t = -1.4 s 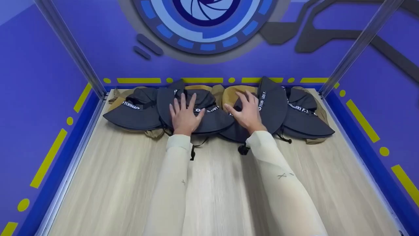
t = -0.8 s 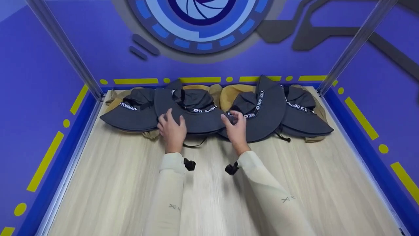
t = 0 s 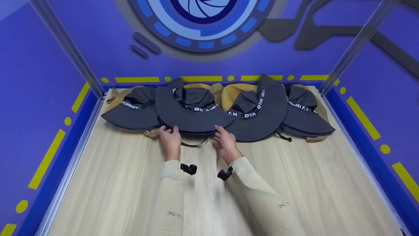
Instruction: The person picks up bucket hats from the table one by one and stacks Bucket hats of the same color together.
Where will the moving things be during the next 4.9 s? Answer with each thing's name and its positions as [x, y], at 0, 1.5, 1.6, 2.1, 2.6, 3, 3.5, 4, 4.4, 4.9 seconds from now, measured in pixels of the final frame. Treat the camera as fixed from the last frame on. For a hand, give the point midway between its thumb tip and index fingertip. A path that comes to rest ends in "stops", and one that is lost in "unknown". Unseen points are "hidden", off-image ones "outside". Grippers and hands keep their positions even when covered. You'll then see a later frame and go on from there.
dark gray bucket hat: [194, 110] [201, 111] [203, 111] [216, 116] [215, 129] [218, 132] [219, 133] [214, 137] [197, 132] [174, 152]
left hand: [173, 128] [195, 133] [194, 135] [178, 130] [167, 116] [174, 119] [174, 117] [171, 121] [151, 116] [134, 137]
right hand: [219, 130] [223, 122] [224, 122] [240, 127] [245, 138] [248, 141] [268, 127] [263, 127] [245, 122] [220, 137]

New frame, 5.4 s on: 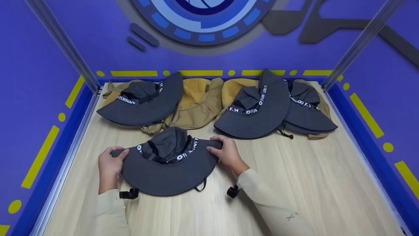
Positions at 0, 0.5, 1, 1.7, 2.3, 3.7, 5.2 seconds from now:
dark gray bucket hat: [257, 108] [257, 108] [257, 108] [257, 108] [257, 108] [252, 115] [237, 130]
left hand: [129, 151] [129, 153] [133, 150] [196, 158] unknown
right hand: [211, 145] [209, 149] [213, 146] [233, 138] [269, 119] [277, 118] [259, 138]

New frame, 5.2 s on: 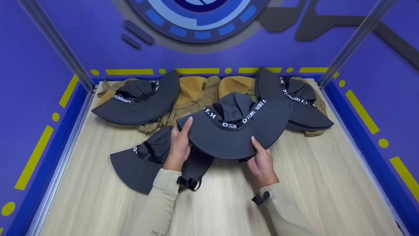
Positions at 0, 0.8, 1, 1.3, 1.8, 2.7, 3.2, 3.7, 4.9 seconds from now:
dark gray bucket hat: [236, 127] [230, 127] [229, 129] [223, 130] [206, 130] [167, 153] [167, 158] [167, 153] [168, 153]
left hand: [194, 119] [186, 117] [185, 116] [180, 116] [159, 116] [122, 140] [124, 150] [126, 145] unknown
right hand: [257, 136] [270, 126] [278, 118] [276, 116] [257, 117] [215, 140] [215, 145] [216, 142] [254, 128]

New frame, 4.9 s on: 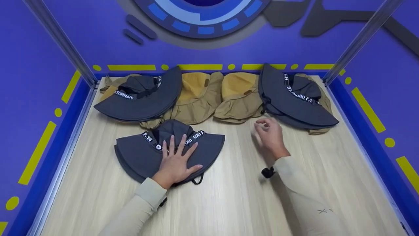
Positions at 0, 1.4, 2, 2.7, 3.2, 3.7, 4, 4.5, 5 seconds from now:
dark gray double-layered bucket hats: [295, 99] [295, 99] [293, 98] hidden hidden [294, 102] [272, 111] [246, 124] [238, 129]
right hand: [258, 126] [315, 115] [321, 114] unknown

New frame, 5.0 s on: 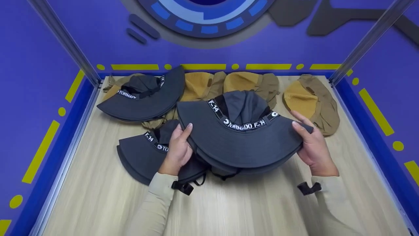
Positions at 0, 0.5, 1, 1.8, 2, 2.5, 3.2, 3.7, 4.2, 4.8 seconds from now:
dark gray double-layered bucket hats: [240, 131] [231, 132] [213, 132] [170, 144] [171, 145] [171, 145] [174, 149] stops
left hand: [194, 121] [183, 116] [164, 114] [124, 129] [125, 131] [128, 135] [131, 130] [130, 118] [114, 112] [113, 113]
right hand: [293, 120] [282, 123] [265, 125] [224, 133] [224, 135] [222, 133] [172, 152] [171, 154] unknown

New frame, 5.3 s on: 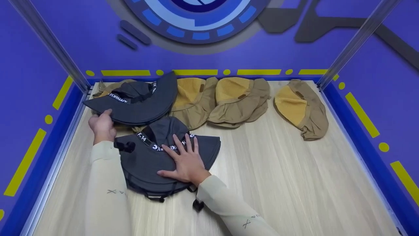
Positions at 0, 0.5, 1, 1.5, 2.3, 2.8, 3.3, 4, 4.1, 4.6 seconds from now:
dark gray bucket hat: [135, 102] [134, 99] [132, 96] [135, 88] [186, 111] [190, 118] [176, 131] [164, 151] stops
left hand: [107, 113] [113, 109] [115, 106] [121, 100] [155, 116] [144, 115] [127, 117] [119, 135] [119, 136] [122, 141]

